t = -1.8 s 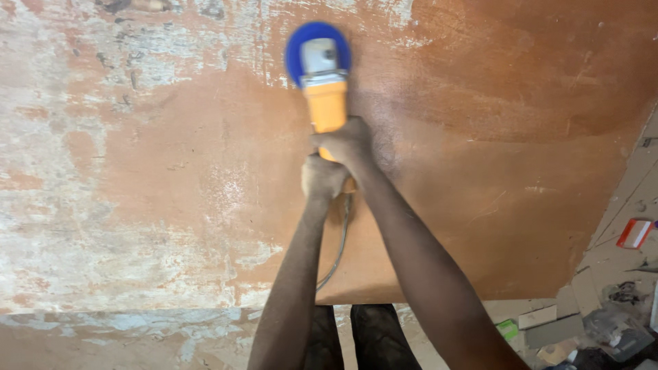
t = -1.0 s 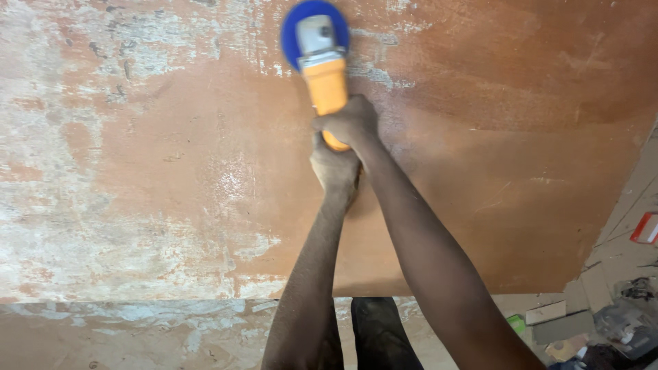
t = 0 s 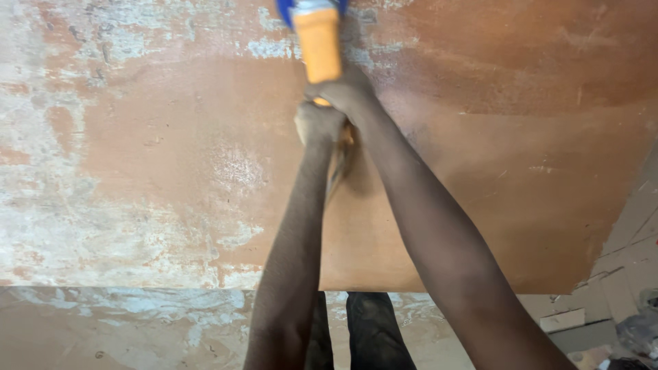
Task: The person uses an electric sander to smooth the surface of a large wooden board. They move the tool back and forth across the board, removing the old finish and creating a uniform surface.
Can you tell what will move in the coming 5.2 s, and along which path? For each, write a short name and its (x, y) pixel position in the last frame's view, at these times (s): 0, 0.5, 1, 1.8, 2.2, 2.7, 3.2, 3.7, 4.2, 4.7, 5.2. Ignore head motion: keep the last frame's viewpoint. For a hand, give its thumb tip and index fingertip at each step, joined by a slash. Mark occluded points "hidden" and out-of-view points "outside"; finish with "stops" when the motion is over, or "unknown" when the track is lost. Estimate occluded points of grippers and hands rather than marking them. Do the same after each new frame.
orange electric sander with blue disc: (318, 32) (310, 29) (260, 72) (318, 48) (358, 87) (382, 145) (301, 135) (295, 126) (292, 91) (187, 155) (303, 134)
left hand: (340, 104)/(323, 109) (335, 101)/(316, 103) (307, 123)/(294, 129) (347, 113)/(330, 121) (370, 153)/(348, 150) (379, 201)/(361, 194) (335, 187)/(320, 191) (320, 180)/(305, 180) (303, 151)/(291, 150) (253, 174)/(248, 180) (303, 193)/(294, 188)
right hand: (309, 92)/(319, 72) (300, 87)/(311, 80) (271, 127)/(291, 114) (315, 108)/(328, 97) (342, 139)/(352, 135) (353, 183)/(360, 178) (296, 182)/(309, 172) (280, 171)/(289, 162) (284, 139)/(289, 134) (205, 198)/(220, 176) (290, 178)/(295, 170)

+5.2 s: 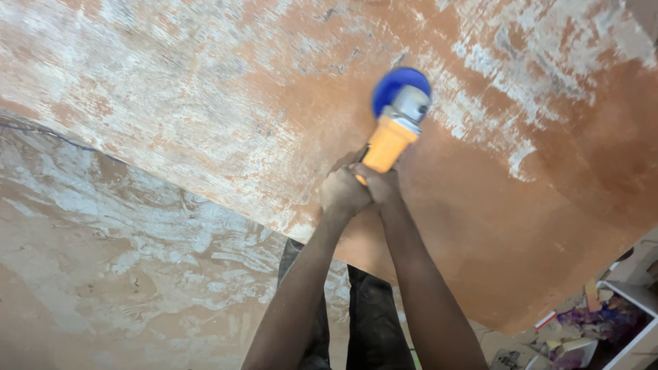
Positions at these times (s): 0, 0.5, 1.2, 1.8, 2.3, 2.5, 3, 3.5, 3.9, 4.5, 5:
orange electric sander with blue disc: (392, 137) (282, 123) (267, 150) (343, 174) (388, 183) (405, 194) (352, 148) (363, 153) (358, 86) (336, 66) (331, 101)
left hand: (366, 186)/(352, 177) (309, 178)/(289, 178) (299, 195)/(287, 195) (349, 238)/(335, 219) (369, 233)/(354, 217) (373, 242)/(360, 224) (353, 203)/(337, 198) (360, 207)/(342, 194) (348, 151)/(328, 137) (344, 138)/(324, 138) (339, 163)/(318, 158)
right hand: (353, 166)/(357, 161) (271, 172)/(286, 162) (266, 196)/(282, 181) (322, 214)/(328, 205) (352, 209)/(357, 205) (367, 217)/(373, 210) (331, 189)/(340, 187) (334, 188)/(338, 182) (325, 127)/(338, 125) (312, 118)/(327, 116) (307, 148)/(316, 140)

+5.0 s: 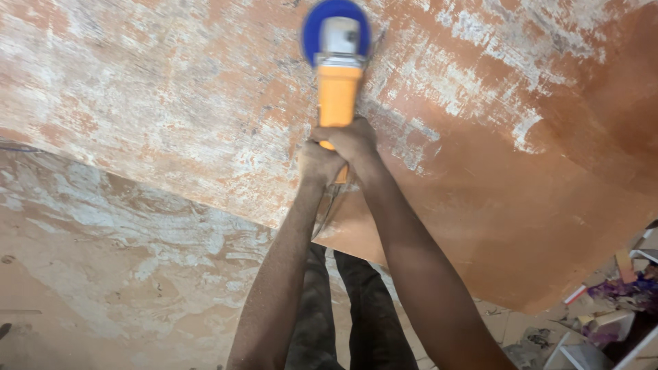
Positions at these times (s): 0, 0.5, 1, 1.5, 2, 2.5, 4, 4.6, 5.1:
orange electric sander with blue disc: (338, 85) (242, 36) outside (449, 53) (325, 9) (441, 76) (439, 101) (419, 177) (484, 160)
left hand: (352, 149)/(329, 146) (284, 106)/(265, 110) (333, 42)/(314, 48) (414, 128)/(400, 98) (349, 86)/(332, 95) (408, 140)/(394, 129) (429, 164)/(403, 154) (425, 227)/(400, 218) (462, 216)/(440, 197)
right hand: (318, 136)/(326, 127) (240, 98)/(263, 87) (295, 17)/outside (400, 89)/(404, 88) (316, 69)/(338, 62) (396, 108)/(399, 107) (415, 144)/(421, 142) (405, 216)/(413, 202) (442, 184)/(440, 183)

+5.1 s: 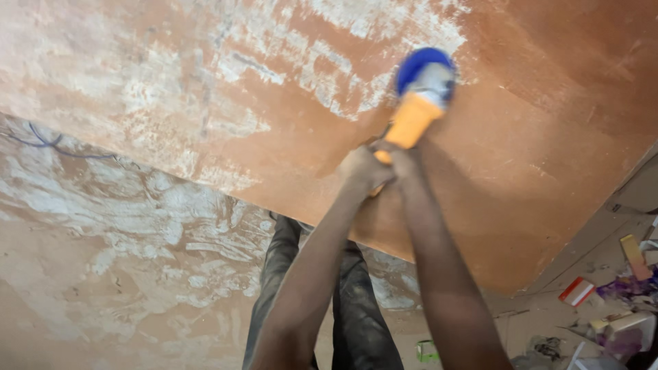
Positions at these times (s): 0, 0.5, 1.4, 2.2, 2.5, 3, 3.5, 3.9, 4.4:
orange electric sander with blue disc: (415, 114) (340, 77) (351, 99) (376, 188) (289, 172) (317, 207) (278, 200) (332, 224) (275, 204)
left hand: (394, 172)/(376, 158) (346, 141)/(326, 137) (342, 164)/(320, 156) (361, 234)/(342, 224) (315, 219)/(297, 215) (324, 249)/(310, 252) (294, 246)/(278, 249) (322, 269)/(307, 262) (288, 253)/(276, 252)
right hand: (379, 145)/(380, 146) (320, 119)/(333, 111) (320, 137)/(328, 139) (342, 211)/(347, 209) (282, 215)/(296, 206) (298, 239)/(307, 229) (262, 238)/(277, 233) (304, 251)/(314, 247) (256, 242)/(273, 238)

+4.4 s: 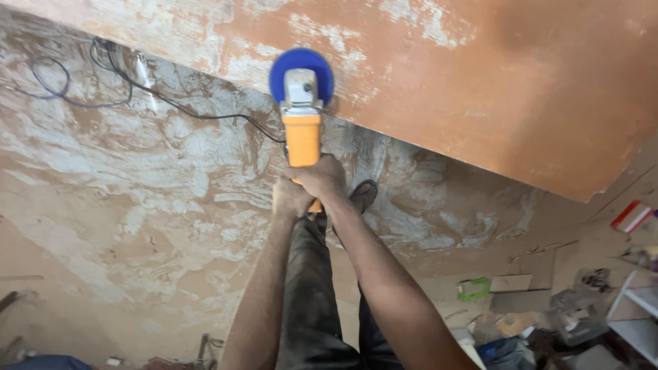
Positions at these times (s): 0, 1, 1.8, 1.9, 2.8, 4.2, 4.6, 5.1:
orange electric sander with blue disc: (302, 131) (358, 144) (329, 118) (350, 125) (297, 109) (322, 90) (376, 116) (373, 121)
left hand: (323, 184)/(309, 185) (363, 195)/(345, 197) (349, 177)/(333, 173) (357, 179)/(340, 180) (318, 164)/(305, 163) (347, 143)/(332, 142) (377, 172)/(359, 177) (380, 183)/(368, 178)
right hand: (287, 173)/(305, 168) (338, 178)/(349, 177) (315, 161)/(333, 160) (334, 162)/(348, 160) (286, 151)/(304, 148) (317, 136)/(335, 131) (360, 154)/(367, 152) (362, 159)/(374, 157)

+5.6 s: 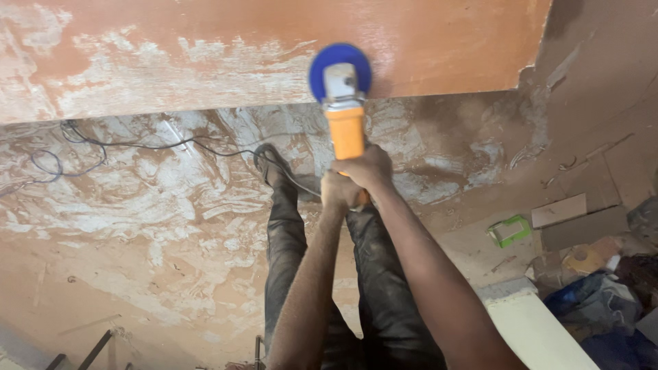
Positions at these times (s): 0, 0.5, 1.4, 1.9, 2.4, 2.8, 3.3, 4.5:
orange electric sander with blue disc: (345, 124) (325, 123) (406, 105) (328, 110) (398, 101) (394, 92) (382, 106) (396, 31)
left hand: (369, 172)/(352, 171) (356, 171)/(345, 168) (408, 168)/(382, 168) (365, 155)/(349, 154) (409, 155)/(387, 158) (392, 150)/(377, 145) (397, 161)/(378, 162) (403, 102)/(382, 103)
right hand: (334, 165)/(350, 155) (318, 165)/(333, 156) (381, 146)/(389, 142) (327, 155)/(347, 144) (380, 141)/(392, 139) (368, 130)/(376, 120) (363, 143)/(379, 129) (373, 79)/(387, 78)

